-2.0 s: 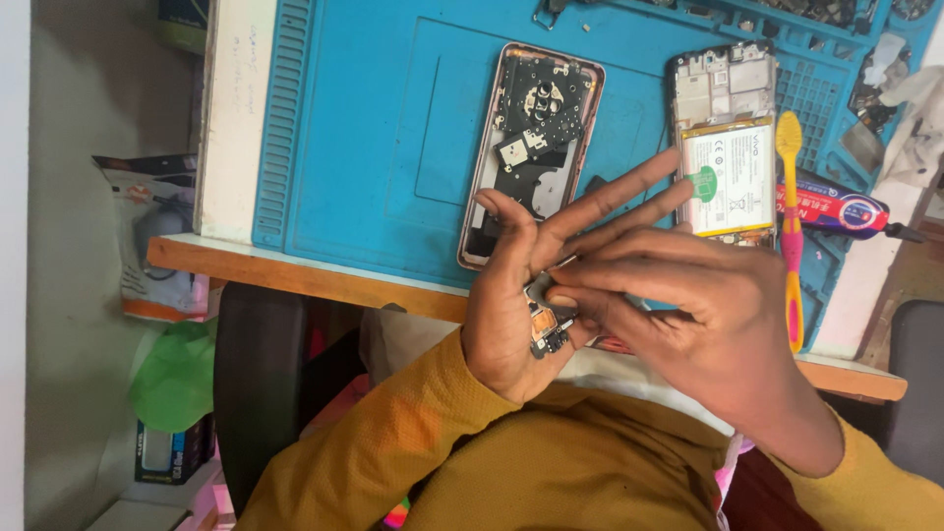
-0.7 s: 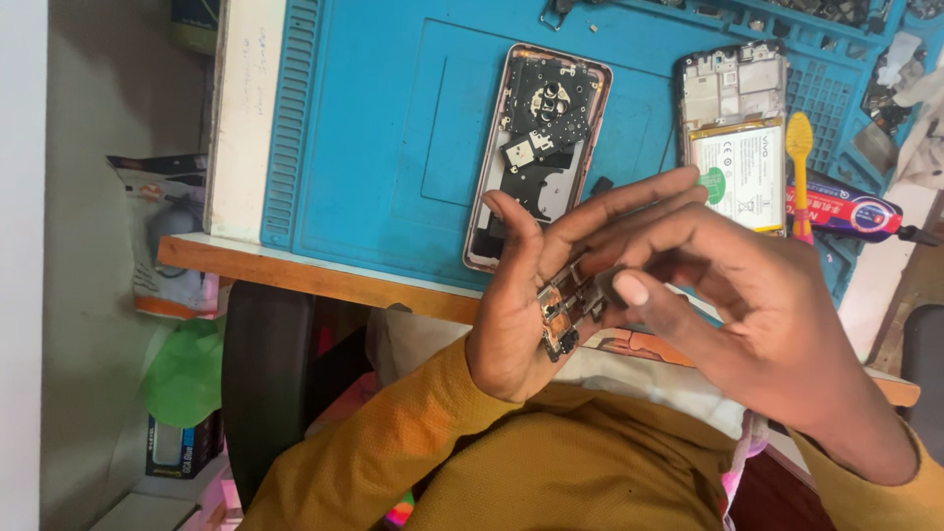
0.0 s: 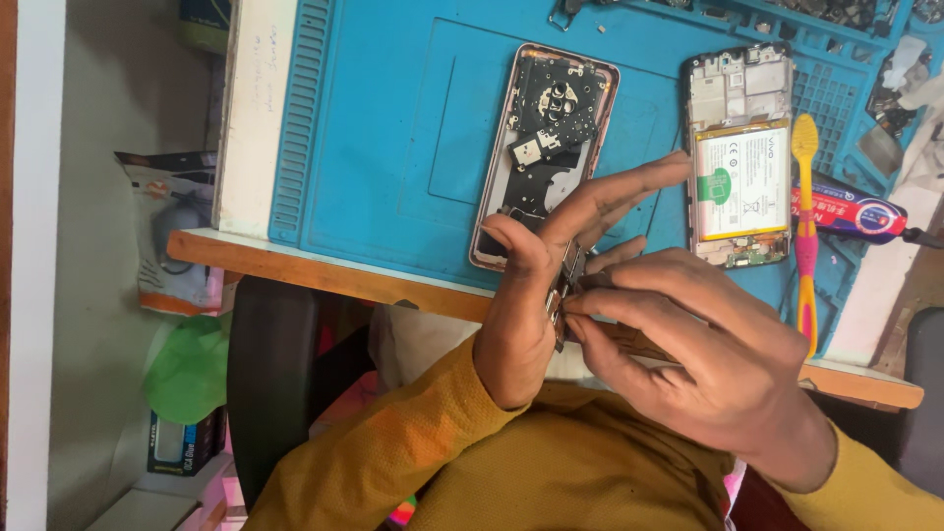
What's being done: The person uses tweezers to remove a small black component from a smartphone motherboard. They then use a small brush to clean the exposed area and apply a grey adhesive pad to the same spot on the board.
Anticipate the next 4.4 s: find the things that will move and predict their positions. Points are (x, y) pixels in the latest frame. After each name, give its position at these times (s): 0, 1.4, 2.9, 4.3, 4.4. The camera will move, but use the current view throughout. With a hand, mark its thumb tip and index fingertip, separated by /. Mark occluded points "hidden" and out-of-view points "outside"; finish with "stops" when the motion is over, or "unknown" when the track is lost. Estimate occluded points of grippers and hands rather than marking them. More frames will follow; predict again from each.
left hand: (476, 225)/(670, 187) (520, 243)/(658, 198) (507, 238)/(638, 193) (521, 181)/(666, 185) (521, 180)/(664, 188)
right hand: (578, 307)/(589, 286) (559, 302)/(595, 286) (578, 305)/(597, 286) (599, 286)/(597, 263) (602, 285)/(597, 263)

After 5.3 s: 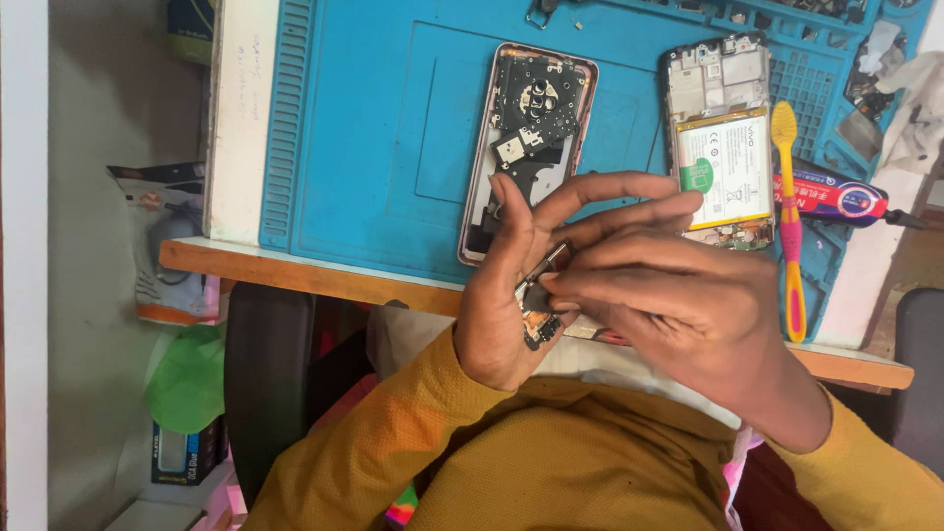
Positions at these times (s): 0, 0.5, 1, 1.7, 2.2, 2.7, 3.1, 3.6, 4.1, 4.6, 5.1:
small smartphone motherboard: (543, 296) (547, 291) (541, 287) (533, 285) (546, 298) (555, 289) (550, 289) (552, 290) (544, 291) (544, 280) (544, 275)
small black pad: (537, 296) (552, 287) (547, 284) (533, 282) (549, 299) (549, 307) (559, 290) (551, 296) (539, 298) hidden hidden
left hand: (484, 172)/(653, 198) (484, 170)/(643, 190) (472, 164)/(624, 195) (447, 177)/(620, 200) (466, 182)/(659, 213) (462, 257)/(659, 211) (433, 202)/(644, 199) (437, 197)/(645, 197) (430, 214)/(634, 182) (417, 206)/(607, 193) (426, 219)/(627, 191)
right hand: (581, 292)/(562, 274) (586, 279)/(581, 255) (576, 283)/(577, 256) (583, 278)/(569, 258) (615, 287)/(572, 269) (592, 300)/(573, 279) (609, 279)/(585, 256) (608, 282)/(579, 262) (593, 292)/(567, 269) (599, 297)/(582, 271) (556, 316)/(564, 290)

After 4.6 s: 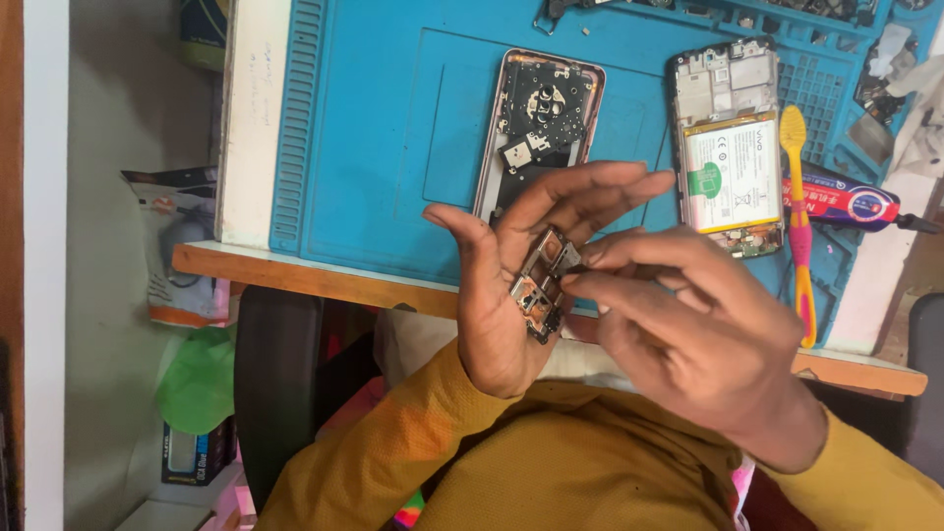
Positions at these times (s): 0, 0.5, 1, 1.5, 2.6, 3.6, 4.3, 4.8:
left hand: (418, 211)/(606, 196) (426, 223)/(626, 194) (427, 227)/(621, 190) (421, 221)/(605, 190) (496, 272)/(630, 172) (478, 240)/(614, 182) (460, 207)/(612, 183) (482, 202)/(619, 192)
right hand: (600, 299)/(582, 273) (557, 319)/(564, 293) (559, 295)/(576, 271) (587, 301)/(572, 284) (567, 316)/(591, 305) (560, 314)/(575, 290) (568, 309)/(578, 288) (574, 309)/(590, 288)

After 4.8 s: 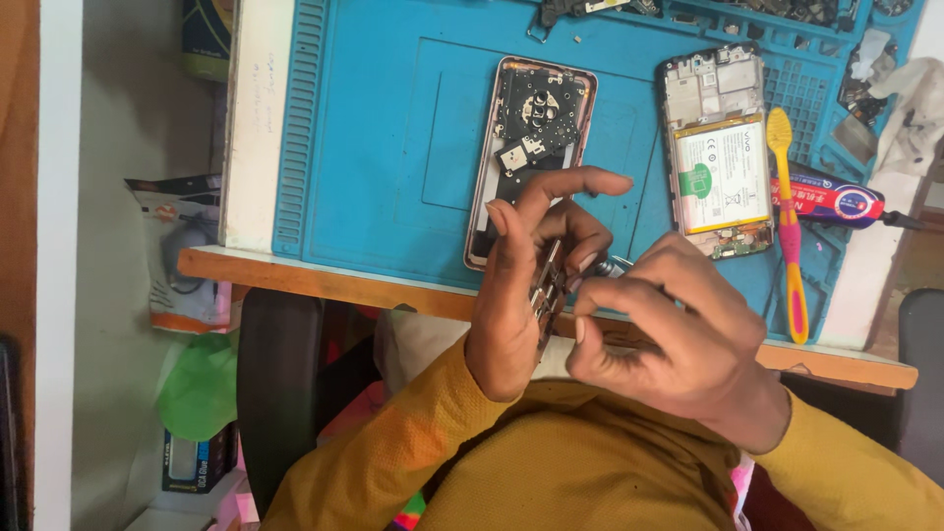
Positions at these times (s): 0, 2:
left hand: (482, 203)/(615, 194) (471, 192)/(598, 231)

